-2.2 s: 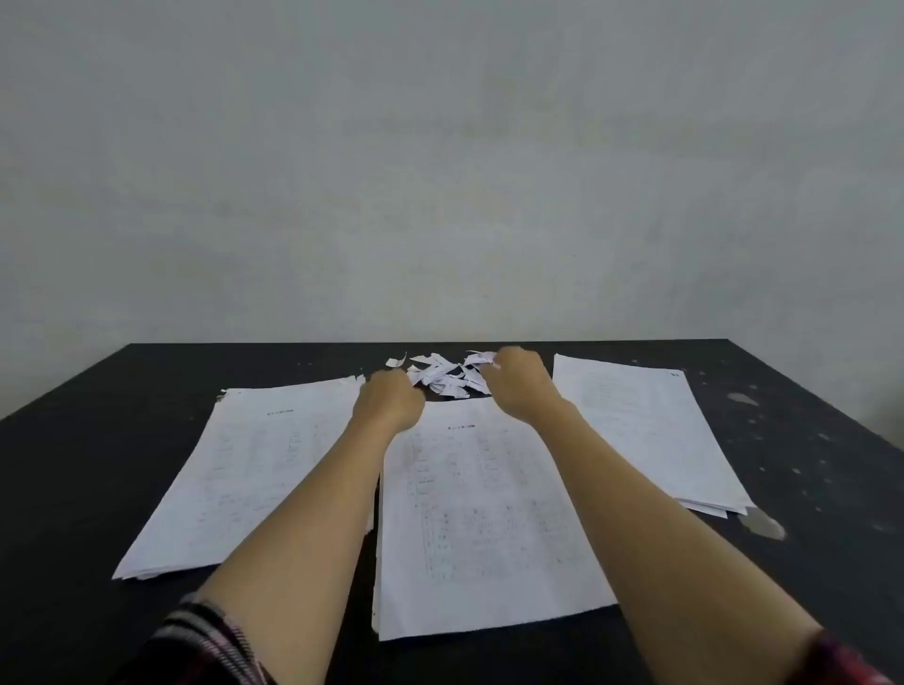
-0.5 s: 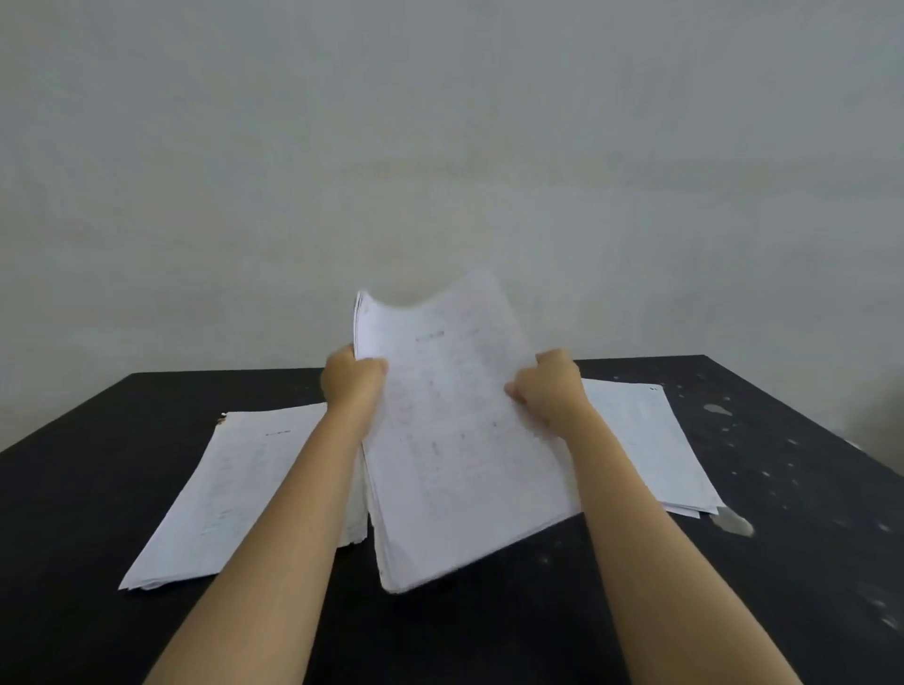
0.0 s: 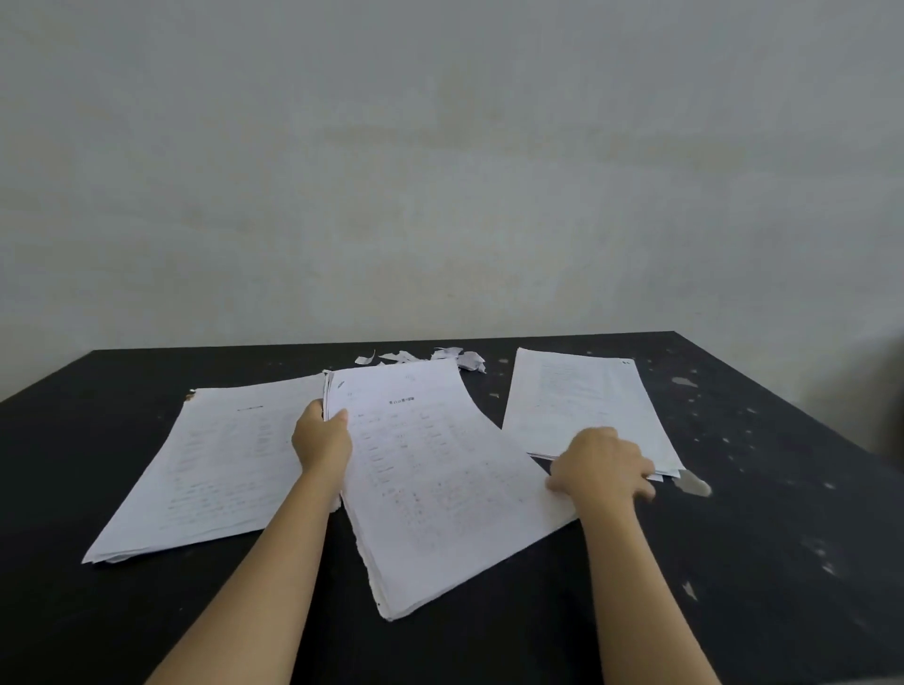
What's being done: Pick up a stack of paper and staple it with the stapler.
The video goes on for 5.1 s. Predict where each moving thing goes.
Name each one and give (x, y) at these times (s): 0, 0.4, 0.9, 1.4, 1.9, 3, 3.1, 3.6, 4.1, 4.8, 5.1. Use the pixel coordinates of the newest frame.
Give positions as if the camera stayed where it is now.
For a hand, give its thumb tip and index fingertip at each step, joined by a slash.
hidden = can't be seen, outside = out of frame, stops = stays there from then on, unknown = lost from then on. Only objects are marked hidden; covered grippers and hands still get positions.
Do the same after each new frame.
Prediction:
stack of white worksheets with printed tables: (435, 473) (432, 472) (422, 473) (418, 456) (415, 440) (417, 441) (419, 442) (423, 447) (423, 440) (419, 441) (427, 448)
small purple and silver stapler: hidden (522, 371) (439, 352) (421, 343) (413, 347) (404, 344) (407, 345) (416, 344) (406, 345) (413, 345) (414, 343)
left hand: (336, 412)/(339, 406) (339, 401)/(340, 392) (336, 391)/(340, 377) (352, 386)/(349, 378) (355, 383)/(354, 373) (376, 382)/(375, 373) (379, 381)/(376, 373) (367, 382)/(364, 373) (372, 380)/(380, 372) (384, 382)/(379, 374) (364, 381)/(364, 370)
right hand: (569, 470)/(601, 457) (517, 384)/(525, 373) (438, 323)/(432, 324) (420, 310)/(410, 328) (410, 312)/(403, 331) (387, 324)/(395, 349) (387, 328)/(396, 354) (411, 312)/(402, 334) (403, 307)/(385, 338) (387, 326)/(398, 363) (414, 306)/(398, 334)

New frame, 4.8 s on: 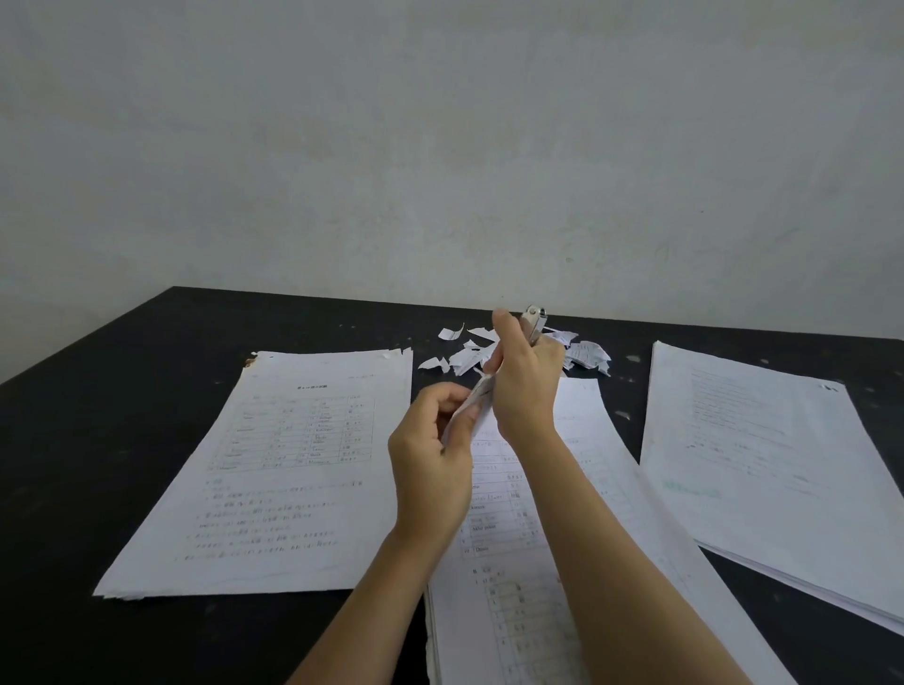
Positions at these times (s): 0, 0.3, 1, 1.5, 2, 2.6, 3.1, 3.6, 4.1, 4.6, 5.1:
stack of white worksheets with printed tables: (534, 541) (540, 537) (545, 529) (547, 533) (560, 535) (564, 533) (560, 535) (562, 525) (564, 529) (537, 555) (544, 534)
small purple and silver stapler: (521, 339) (524, 337) (515, 395) (481, 435) (515, 463) (533, 473) (494, 470) (484, 456) (525, 454) (601, 459) (542, 457)
left hand: (479, 400)/(474, 390) (450, 391)/(451, 373) (451, 393)/(455, 380) (439, 391)/(450, 382) (475, 429)/(496, 422) (431, 430)/(463, 431) (445, 408)/(433, 373) (442, 405)/(460, 394) (478, 424)/(486, 409) (494, 476)/(527, 490) (468, 408)/(478, 401)
right hand: (491, 315)/(500, 369) (534, 290)/(507, 331) (504, 372)/(494, 376) (466, 424)/(462, 411) (507, 443)/(488, 439) (529, 446)/(514, 446) (490, 427)/(466, 443) (473, 423)/(461, 429) (508, 388)/(498, 426) (566, 457)/(591, 453) (532, 424)/(507, 426)

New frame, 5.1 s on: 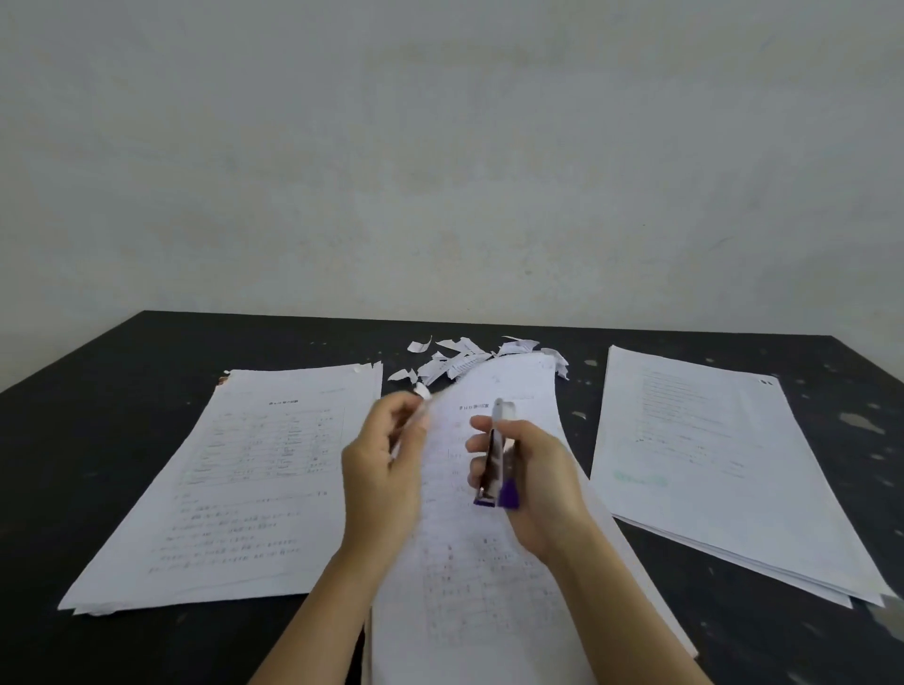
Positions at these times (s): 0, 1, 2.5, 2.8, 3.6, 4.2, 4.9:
stack of white worksheets with printed tables: (497, 523) (519, 517) (544, 522) (549, 527) (541, 537) stops
small purple and silver stapler: (499, 455) (435, 450) (420, 435) (409, 436) (408, 450) (401, 460) (408, 467)
left hand: (427, 411)/(434, 404) (391, 403)/(407, 408) (411, 393)/(414, 397) (407, 397)/(408, 418) (406, 404)/(394, 452) (403, 418)/(389, 459) (400, 417)/(378, 444)
right hand: (488, 425)/(466, 427) (425, 430)/(422, 427) (424, 429)/(428, 442) (424, 423)/(426, 448) (409, 441)/(425, 471) (415, 451)/(421, 472) (402, 454)/(418, 467)

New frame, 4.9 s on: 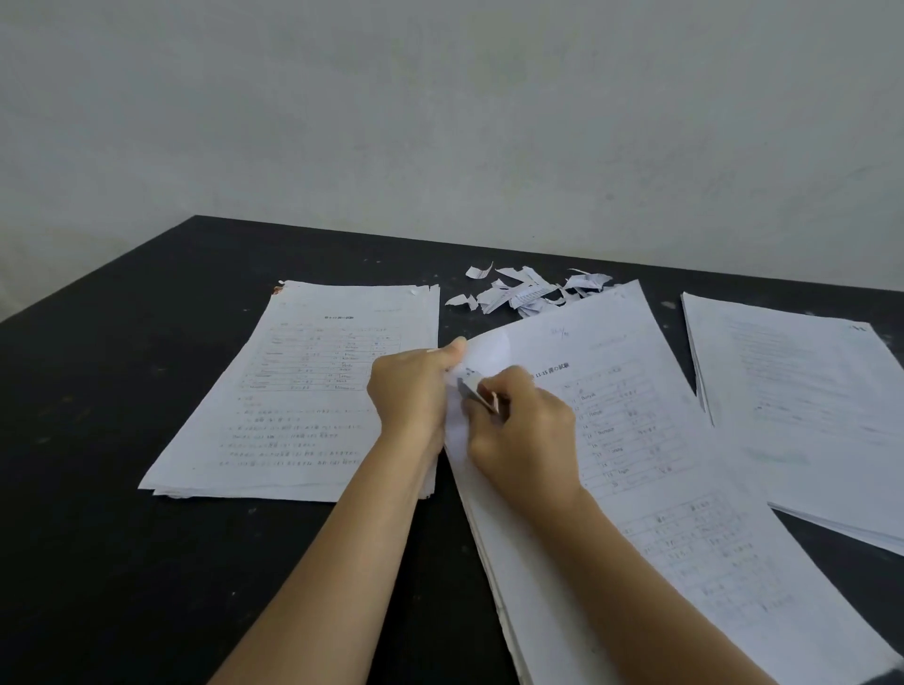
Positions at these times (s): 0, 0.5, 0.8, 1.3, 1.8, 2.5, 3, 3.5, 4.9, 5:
stack of white worksheets with printed tables: (614, 477) (614, 480) (611, 493) (606, 493) (588, 490) stops
small purple and silver stapler: (479, 393) (486, 370) (486, 373) (555, 350) (559, 354) (523, 330) (553, 331) (556, 341) (547, 275) (559, 275)
left hand: (468, 341)/(443, 367) (468, 327)/(458, 364) (480, 351)/(471, 377) (463, 350)/(447, 379) (457, 375)/(457, 382) (461, 351)/(468, 349) (458, 333)/(466, 325) (466, 332)/(464, 318) (515, 331)/(508, 308) (528, 365)/(524, 314)
right hand: (474, 378)/(488, 394) (465, 359)/(468, 357) (480, 353)/(480, 346) (528, 331)/(521, 346) (533, 330)/(532, 330) (507, 335)/(500, 330) (524, 315)/(528, 304) (546, 326)/(550, 314) (521, 253)/(544, 307) (532, 255)/(549, 307)

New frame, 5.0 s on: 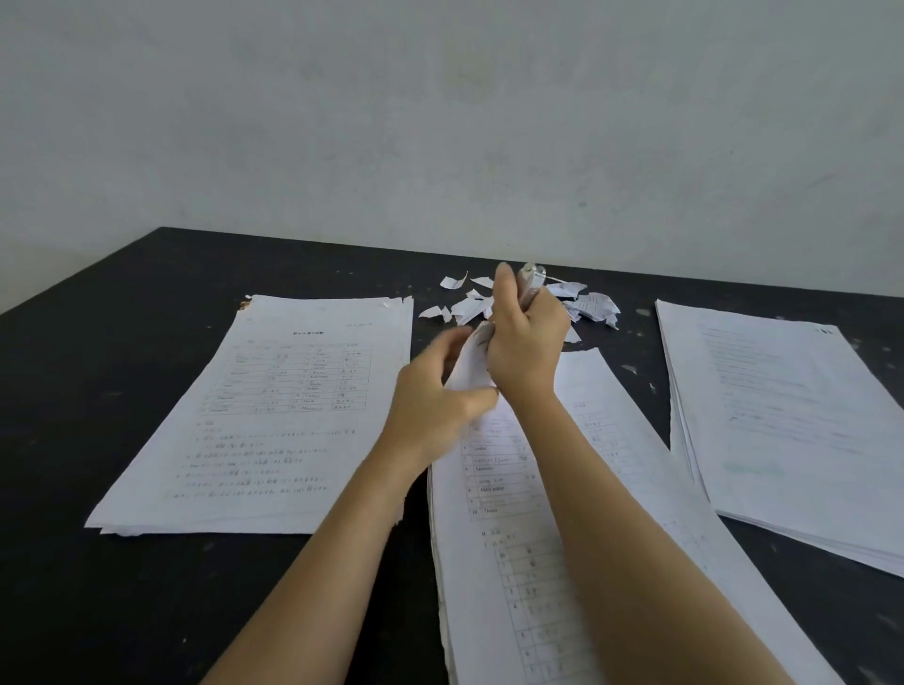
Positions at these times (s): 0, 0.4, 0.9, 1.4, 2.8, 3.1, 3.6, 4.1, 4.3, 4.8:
stack of white worksheets with printed tables: (558, 506) (557, 502) (559, 508) (554, 497) (572, 522) (571, 527) (572, 527) (579, 513) stops
small purple and silver stapler: (527, 290) (528, 288) (525, 289) (549, 295) (607, 352) (596, 352) (547, 458) (541, 458) (571, 452) (578, 458)
left hand: (498, 382)/(492, 330) (496, 382)/(511, 391) (493, 360)/(513, 393) (466, 357)/(480, 349) (476, 354)/(499, 354) (491, 391)/(491, 354) (470, 403)/(486, 397) (491, 409)/(497, 408) (483, 432)/(503, 415) (484, 442)/(510, 419)
right hand: (499, 269)/(517, 323) (486, 283)/(506, 330) (486, 276)/(516, 327) (548, 244)/(532, 277) (543, 325)/(559, 345) (538, 345)/(544, 351) (550, 441)/(546, 446) (562, 446)/(547, 449) (562, 452)/(560, 451) (567, 447)/(560, 445)

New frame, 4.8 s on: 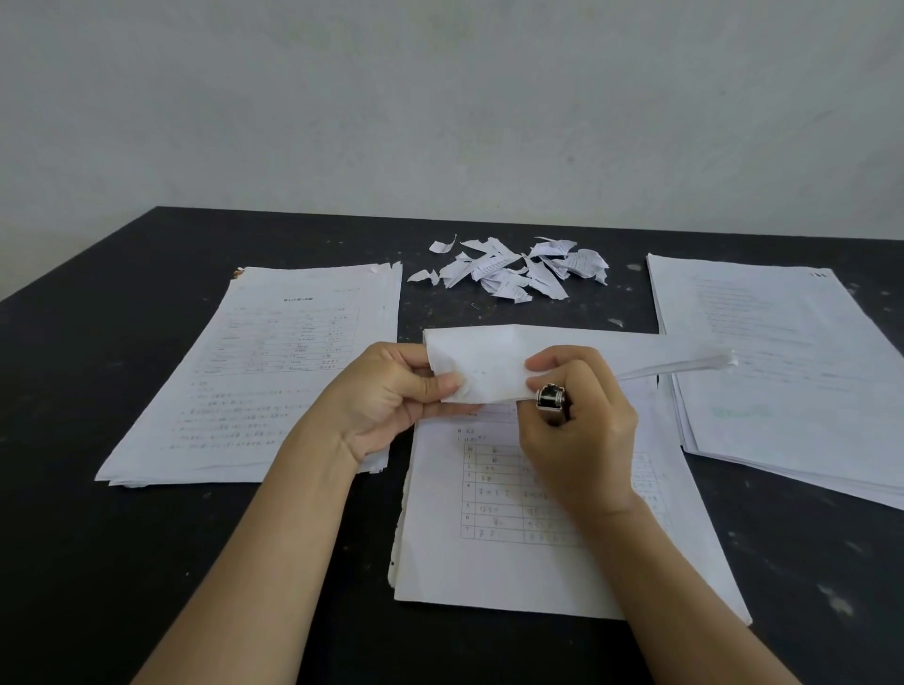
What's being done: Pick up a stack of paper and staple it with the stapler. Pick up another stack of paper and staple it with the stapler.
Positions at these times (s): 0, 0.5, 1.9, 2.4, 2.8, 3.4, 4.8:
stack of white worksheets with printed tables: (551, 459) (552, 460) (539, 433) (530, 354) (400, 324) (201, 344) (212, 362)
small purple and silver stapler: (552, 403) (560, 391) (653, 340) (685, 383) (580, 367) hidden (648, 301)
stack of white papers with rust-stained corner: (275, 367) (275, 367) (275, 367) (275, 367) (275, 367) (340, 375) (500, 269)
left hand: (459, 391)/(483, 367) (462, 375)/(483, 358) (412, 274)/(442, 283) (462, 342)/(461, 342) (323, 318)/(322, 284) (116, 320)/(134, 321) (436, 219)/(433, 231)
right hand: (541, 393)/(534, 392) (543, 371)/(534, 374) (583, 332)/(641, 322) (622, 331)/(655, 352) (490, 311)/(527, 319) (369, 346)/(370, 350) (581, 281)/(599, 273)

